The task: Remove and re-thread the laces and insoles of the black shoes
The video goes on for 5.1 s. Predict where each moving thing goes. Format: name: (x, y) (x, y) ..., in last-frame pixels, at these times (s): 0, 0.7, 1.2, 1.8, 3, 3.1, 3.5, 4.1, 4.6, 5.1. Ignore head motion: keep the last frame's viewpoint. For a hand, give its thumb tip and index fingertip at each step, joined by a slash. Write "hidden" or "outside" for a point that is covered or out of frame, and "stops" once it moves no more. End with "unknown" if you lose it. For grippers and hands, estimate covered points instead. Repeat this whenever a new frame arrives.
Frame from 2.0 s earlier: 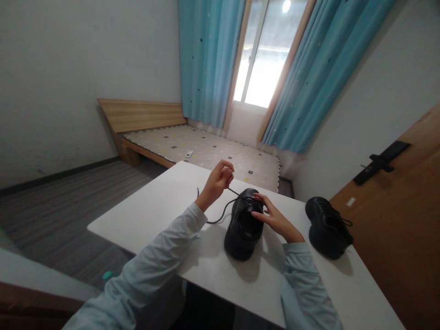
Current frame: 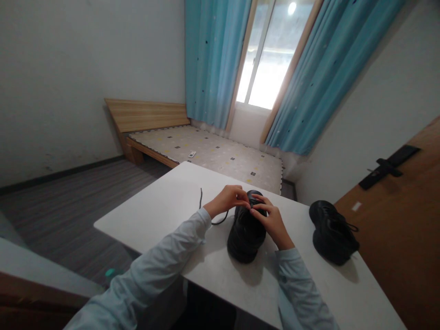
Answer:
black shoelace: (228, 212) (254, 205) (265, 206) (263, 215) (229, 207) (229, 208) (229, 207) (226, 198) (231, 203) (264, 203)
left hand: (254, 207)/(249, 206) (253, 218)/(257, 196) (252, 217)/(256, 200) (251, 216)/(255, 201) (208, 186)/(203, 180) (204, 187)/(201, 181) (201, 190)/(200, 188) (202, 157)/(195, 156) (243, 177)/(238, 175) (265, 199)/(267, 196)
right hand: (250, 210)/(250, 210) (258, 203)/(259, 208) (287, 194)/(286, 202) (278, 200)/(276, 206) (271, 205)/(270, 205) (271, 202)/(270, 203) (270, 201)/(269, 202) (273, 200)/(271, 202) (280, 196)/(278, 197) (268, 198)/(268, 200)

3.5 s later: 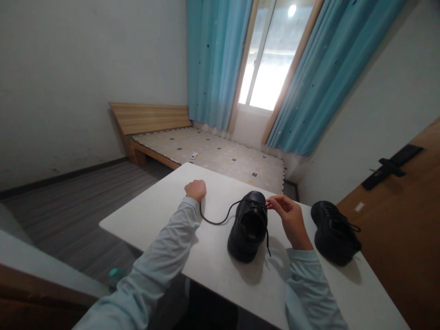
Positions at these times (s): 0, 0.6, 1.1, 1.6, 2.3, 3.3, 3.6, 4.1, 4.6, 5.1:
black shoelace: (230, 207) (227, 198) (232, 202) (264, 202) (266, 201) (265, 205) (264, 209) (263, 208) stops
left hand: (203, 191)/(202, 188) (204, 157)/(197, 157) (243, 177)/(239, 175) (266, 199)/(267, 195) (263, 202)/(265, 198) (261, 208)/(262, 208) (260, 210)/(261, 211) (258, 208)/(261, 211) (259, 207)/(261, 207) (258, 205)/(258, 206)
right hand: (270, 201)/(269, 201) (273, 199)/(271, 201) (280, 196)/(278, 197) (269, 198)/(268, 200) (272, 199)/(274, 200) (268, 209)/(270, 208) (267, 213)/(268, 211) (265, 211)/(266, 209) (263, 208)/(268, 209) (264, 208)/(265, 207)

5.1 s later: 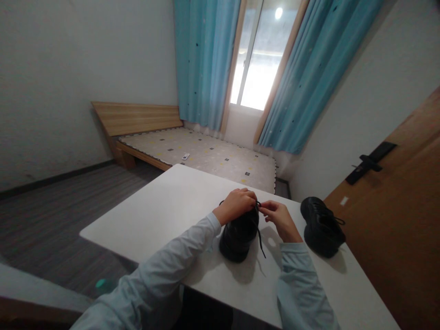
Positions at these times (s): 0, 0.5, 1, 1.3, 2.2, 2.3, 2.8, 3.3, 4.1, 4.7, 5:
black shoelace: (258, 206) (259, 204) (259, 202) (257, 204) (248, 203) (248, 204) (246, 203) (244, 203) (243, 207) stops
left hand: (253, 207)/(252, 208) (252, 201)/(252, 200) (245, 188)/(245, 191) (242, 178)/(240, 183) (239, 173)/(237, 176) (240, 174)/(239, 176) (236, 175)/(240, 174) (240, 185)/(241, 185) (241, 206)/(243, 206) stops
right hand: (257, 209)/(259, 208) (259, 206)/(263, 207) (274, 199)/(282, 204) (271, 205)/(272, 203) (263, 208)/(265, 206) (263, 210)/(265, 207) (261, 204)/(263, 202) (256, 206)/(251, 209) (253, 207)/(247, 207) (251, 208)/(246, 207) (249, 209)/(245, 208)

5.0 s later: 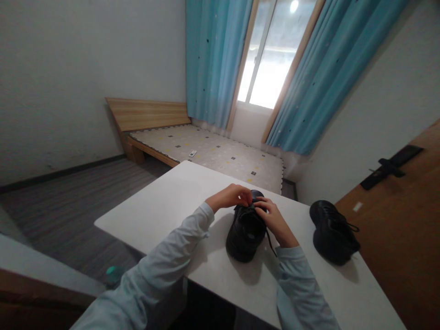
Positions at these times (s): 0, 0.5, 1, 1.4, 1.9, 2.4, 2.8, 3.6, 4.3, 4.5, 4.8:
black shoelace: (249, 206) (249, 206) (256, 203) (263, 202) (269, 203) (268, 207) stops
left hand: (247, 206)/(251, 205) (247, 206)/(249, 204) (254, 201)/(252, 195) (252, 219)/(259, 197) (251, 218)/(257, 198) (251, 217)/(258, 198) (255, 214)/(258, 196) (262, 213)/(262, 210) (263, 218)/(262, 214) (262, 216)/(261, 213) (261, 210)/(261, 209)
right hand: (255, 208)/(250, 206) (252, 210)/(248, 210) (262, 200)/(259, 204) (283, 193)/(280, 197) (312, 197)/(311, 201) (294, 196)/(292, 198) (272, 209)/(273, 211) (267, 208)/(268, 211) (263, 209)/(266, 208) (263, 208)/(266, 207) (262, 212)/(265, 199)

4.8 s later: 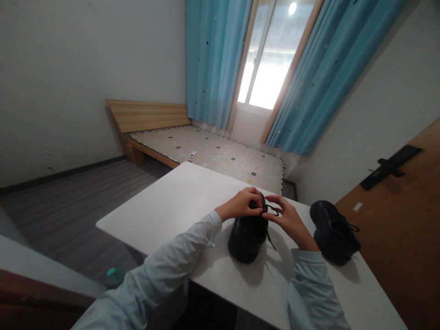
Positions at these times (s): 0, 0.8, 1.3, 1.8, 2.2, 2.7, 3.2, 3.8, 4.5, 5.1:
black shoelace: (267, 211) (260, 207) (258, 214) stops
left hand: (262, 212)/(262, 210) (261, 191)/(259, 196) (263, 204)/(258, 209) (261, 194)/(257, 202) (255, 199)/(250, 199) (256, 201)/(251, 201) (248, 197)/(246, 200) (248, 198)/(246, 201) (259, 203)/(255, 202) (255, 198)/(252, 203)
right hand: (263, 214)/(266, 200) (261, 220)/(262, 200) (262, 220)/(262, 201) (267, 208)/(266, 201) (268, 202)/(270, 205) (263, 203)/(266, 206) (267, 204)/(270, 209) (265, 207)/(269, 212) (262, 204)/(266, 208) (268, 203)/(269, 209)

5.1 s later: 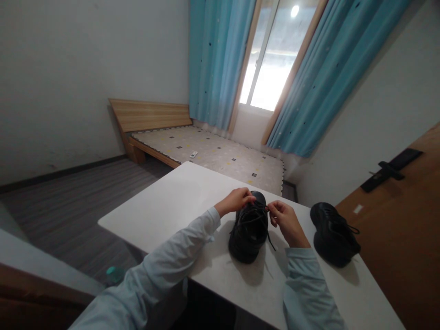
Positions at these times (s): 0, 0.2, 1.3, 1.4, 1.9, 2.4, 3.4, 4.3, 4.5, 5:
left hand: (255, 199)/(252, 203) (260, 202)/(255, 201) (246, 204)/(241, 197) (246, 204)/(240, 198) (246, 204)/(243, 198) (259, 199)/(254, 197) (250, 203)/(246, 204) (260, 211)/(258, 208) (260, 209)/(257, 207) (255, 202)/(254, 201)
right hand: (267, 203)/(269, 210) (266, 204)/(268, 208) (271, 214)/(276, 208) (272, 215)/(276, 209) (270, 213)/(275, 209) (270, 200)/(273, 202) (269, 209)/(272, 213) (260, 204)/(267, 212) (262, 203)/(267, 212) (271, 199)/(272, 209)

